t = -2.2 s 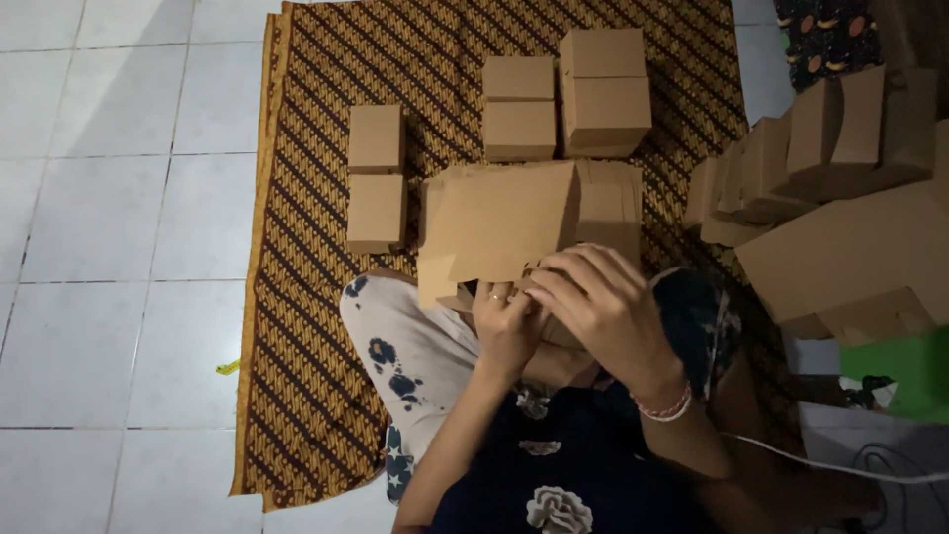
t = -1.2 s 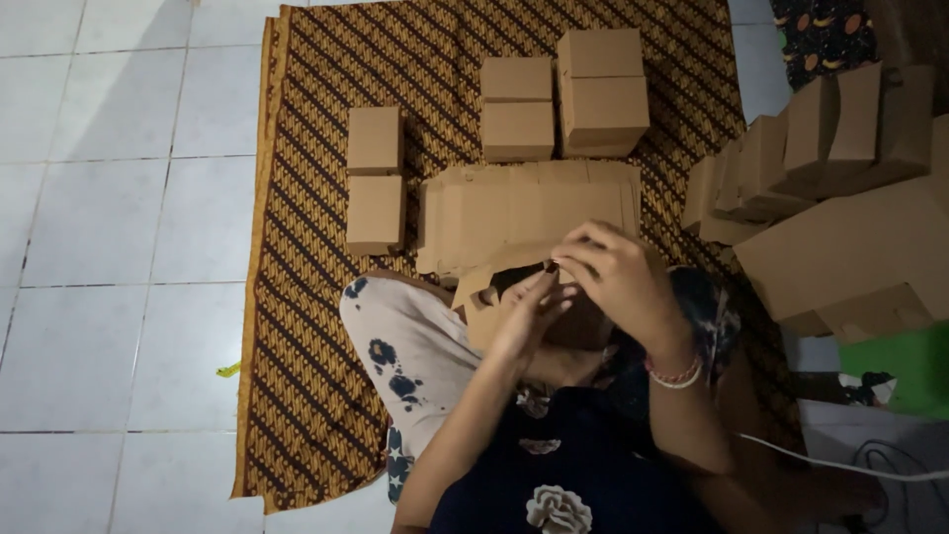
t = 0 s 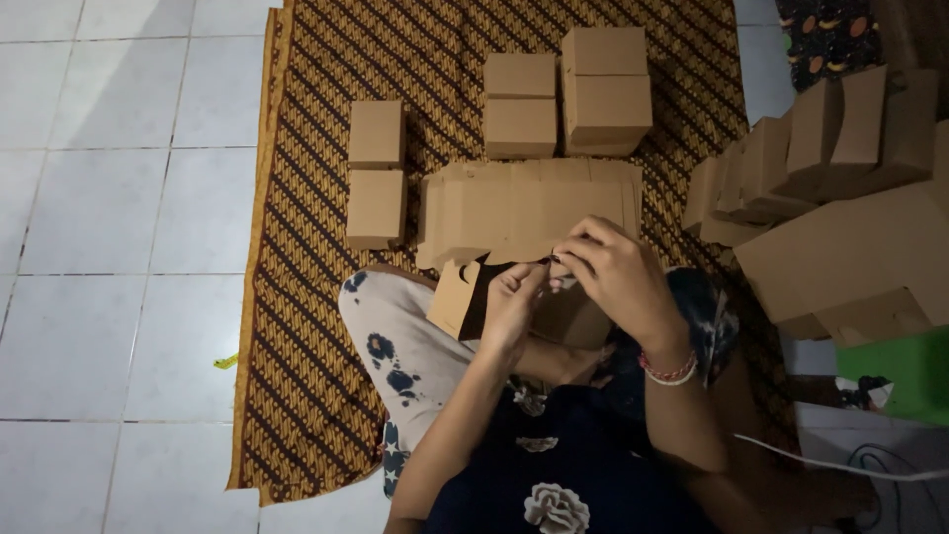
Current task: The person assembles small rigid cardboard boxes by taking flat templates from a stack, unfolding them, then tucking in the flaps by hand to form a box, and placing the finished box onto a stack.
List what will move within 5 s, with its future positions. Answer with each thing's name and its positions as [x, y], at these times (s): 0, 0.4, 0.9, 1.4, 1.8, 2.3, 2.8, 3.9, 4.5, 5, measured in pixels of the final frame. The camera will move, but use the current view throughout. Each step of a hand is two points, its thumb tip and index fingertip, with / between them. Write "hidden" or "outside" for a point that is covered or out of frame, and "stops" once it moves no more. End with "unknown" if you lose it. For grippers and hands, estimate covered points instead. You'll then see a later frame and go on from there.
brown cardboard box: [516, 297] [516, 293] [519, 284] [518, 273] [536, 272] [525, 256] [481, 230] [504, 250] [521, 246] [529, 256]
left hand: [545, 269]/[554, 276] [545, 269]/[552, 262] [534, 269]/[541, 270] [524, 252]/[536, 268] [512, 251]/[537, 252] [451, 250]/[480, 258] [479, 259]/[505, 283] [468, 245]/[478, 260] [501, 247]/[518, 256] [514, 251]/[521, 287]
right hand: [563, 252]/[567, 257] [564, 252]/[567, 253] [565, 258]/[567, 257] [561, 249]/[564, 250] [579, 234]/[580, 238] [610, 225]/[605, 233] [573, 245]/[571, 227] [582, 228]/[552, 233] [550, 250]/[548, 243] [560, 241]/[558, 231]

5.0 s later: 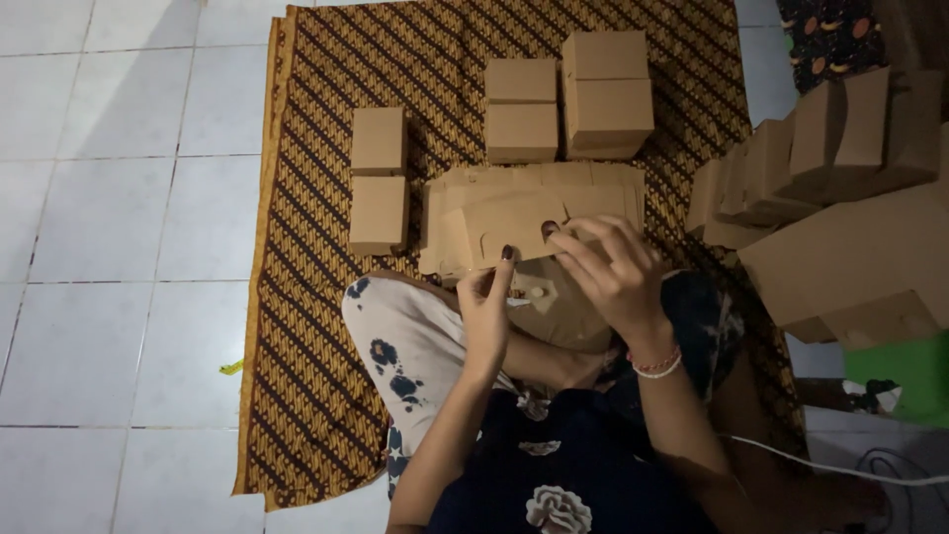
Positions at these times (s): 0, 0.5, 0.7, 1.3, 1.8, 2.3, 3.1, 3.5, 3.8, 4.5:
left hand: [512, 254]/[518, 290] [555, 269]/[523, 235] [553, 270]/[538, 248] [530, 263]/[539, 284] [532, 262]/[543, 283] [523, 263]/[527, 290] [525, 263]/[539, 275] [527, 264]/[537, 267] [530, 261]/[541, 276] [536, 270]/[540, 264]

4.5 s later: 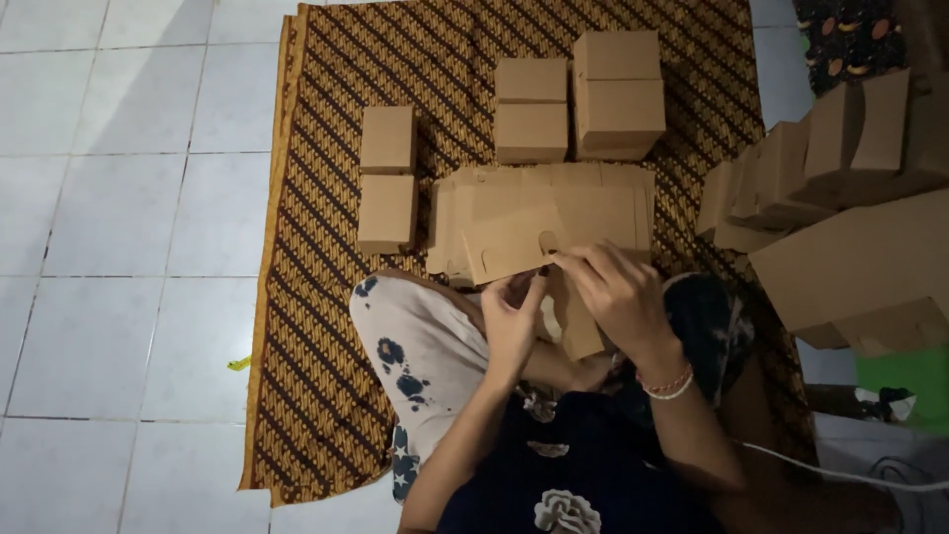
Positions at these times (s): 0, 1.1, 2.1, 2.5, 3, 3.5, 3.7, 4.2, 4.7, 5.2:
brown cardboard box: [531, 260] [538, 271] [607, 239] [603, 227] [580, 240] [561, 253] [545, 259] [560, 262] [573, 269] [561, 274]
left hand: [546, 275]/[550, 269] [470, 258]/[477, 253] [489, 306]/[531, 259] [509, 278]/[444, 234] [519, 295]/[484, 271] [509, 285]/[486, 263] [512, 279]/[474, 249] [510, 301]/[469, 254] [480, 296]/[467, 250] [467, 346]/[479, 229]
right hand: [562, 257]/[561, 255] [608, 264]/[618, 220] [653, 232]/[668, 217] [645, 237]/[668, 213] [645, 257]/[703, 224] [619, 294]/[670, 262] [617, 304]/[645, 280] [630, 304]/[665, 271] [663, 269]/[705, 241] [642, 282]/[692, 253]

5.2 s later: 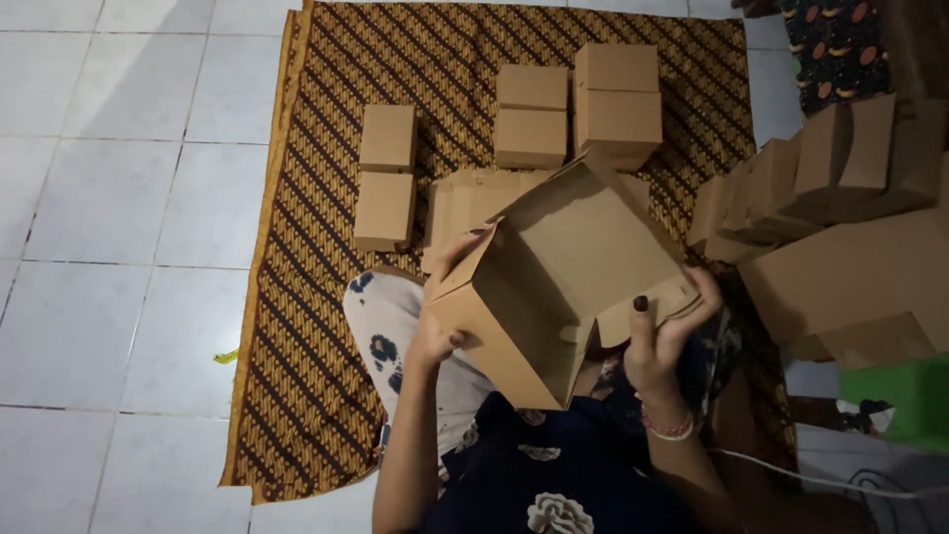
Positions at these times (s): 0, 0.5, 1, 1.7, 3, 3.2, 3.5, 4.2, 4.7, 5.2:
brown cardboard box: [556, 282] [547, 278] [530, 299] [559, 281] [528, 296] [529, 293] [523, 286] [529, 288] [539, 283] [565, 214]
left hand: [461, 349]/[476, 233] [457, 333]/[479, 235] [432, 294]/[458, 228] [436, 302]/[498, 231] [442, 241]/[451, 222] [450, 236]/[460, 215] [423, 244]/[442, 223] [471, 261]/[461, 222] [523, 294]/[479, 237] [437, 290]/[427, 263]
right hand: [635, 293]/[684, 267] [622, 304]/[666, 283] [596, 342]/[610, 330] [629, 295]/[675, 272] [578, 350]/[565, 333] [572, 347]/[559, 329] [535, 356]/[549, 319] [572, 325]/[569, 321] [591, 315]/[582, 294] [605, 241]/[629, 252]

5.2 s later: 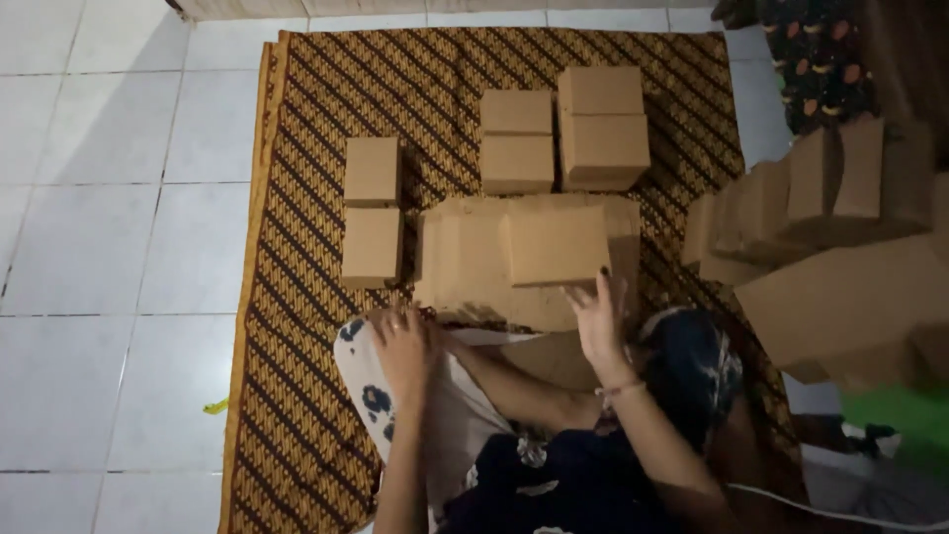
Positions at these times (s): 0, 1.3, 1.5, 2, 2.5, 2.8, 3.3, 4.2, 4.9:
brown cardboard box: [559, 245] [500, 92] [502, 92] [522, 114] stops
flat cardboard box template: [482, 261] [482, 261] [482, 261] [482, 261] [482, 261] [482, 261] [519, 265] [552, 267] [548, 316]
left hand: [432, 326]/[421, 300] [438, 308]/[426, 301] [440, 310]/[427, 302] [442, 320]/[432, 312] [433, 329]/[425, 328] [437, 328]/[428, 320] [436, 324]/[431, 324] [513, 314]/[495, 279] [484, 351]/[490, 312]
right hand: [602, 268]/[625, 274] [541, 120]/[539, 121] [538, 118]/[540, 118] [557, 235]/[565, 220] [593, 285]/[604, 280] [589, 291]/[633, 276] [583, 294]/[613, 279] [572, 332]/[576, 328] [570, 335]/[566, 303]

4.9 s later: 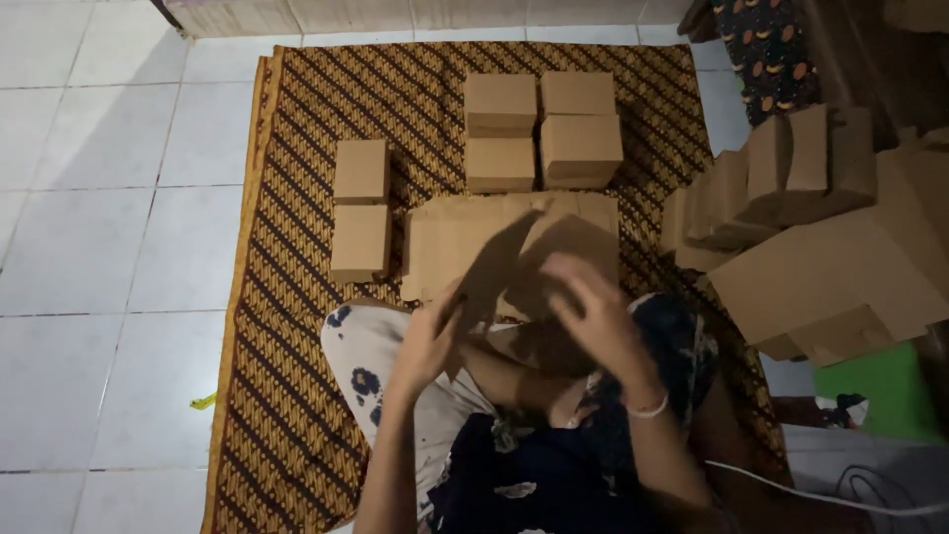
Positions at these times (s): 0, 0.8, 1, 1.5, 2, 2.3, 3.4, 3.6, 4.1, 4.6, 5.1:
flat cardboard box template: [522, 274] [511, 288] [510, 286] [510, 269] [502, 262] [498, 262] [493, 262] [492, 264] [499, 265] [548, 268] [561, 271]
left hand: [463, 312]/[469, 277] [476, 288]/[472, 296] [499, 286]/[490, 291] [510, 304]/[512, 279] [517, 298]/[518, 269] [523, 299]/[523, 273] [525, 291]/[514, 261] [530, 295]/[522, 265] [537, 296]/[520, 257] [478, 301]/[500, 298] [517, 295]/[510, 279]
right hand: [546, 298]/[541, 266] [580, 263]/[565, 259] [577, 271]/[565, 268] [589, 261]/[591, 264] [564, 260]/[567, 265] [555, 267]/[560, 266] [544, 271]/[549, 273] [547, 270]/[552, 278] [534, 280]/[537, 272] [636, 249]/[634, 255] [656, 259]/[671, 238]

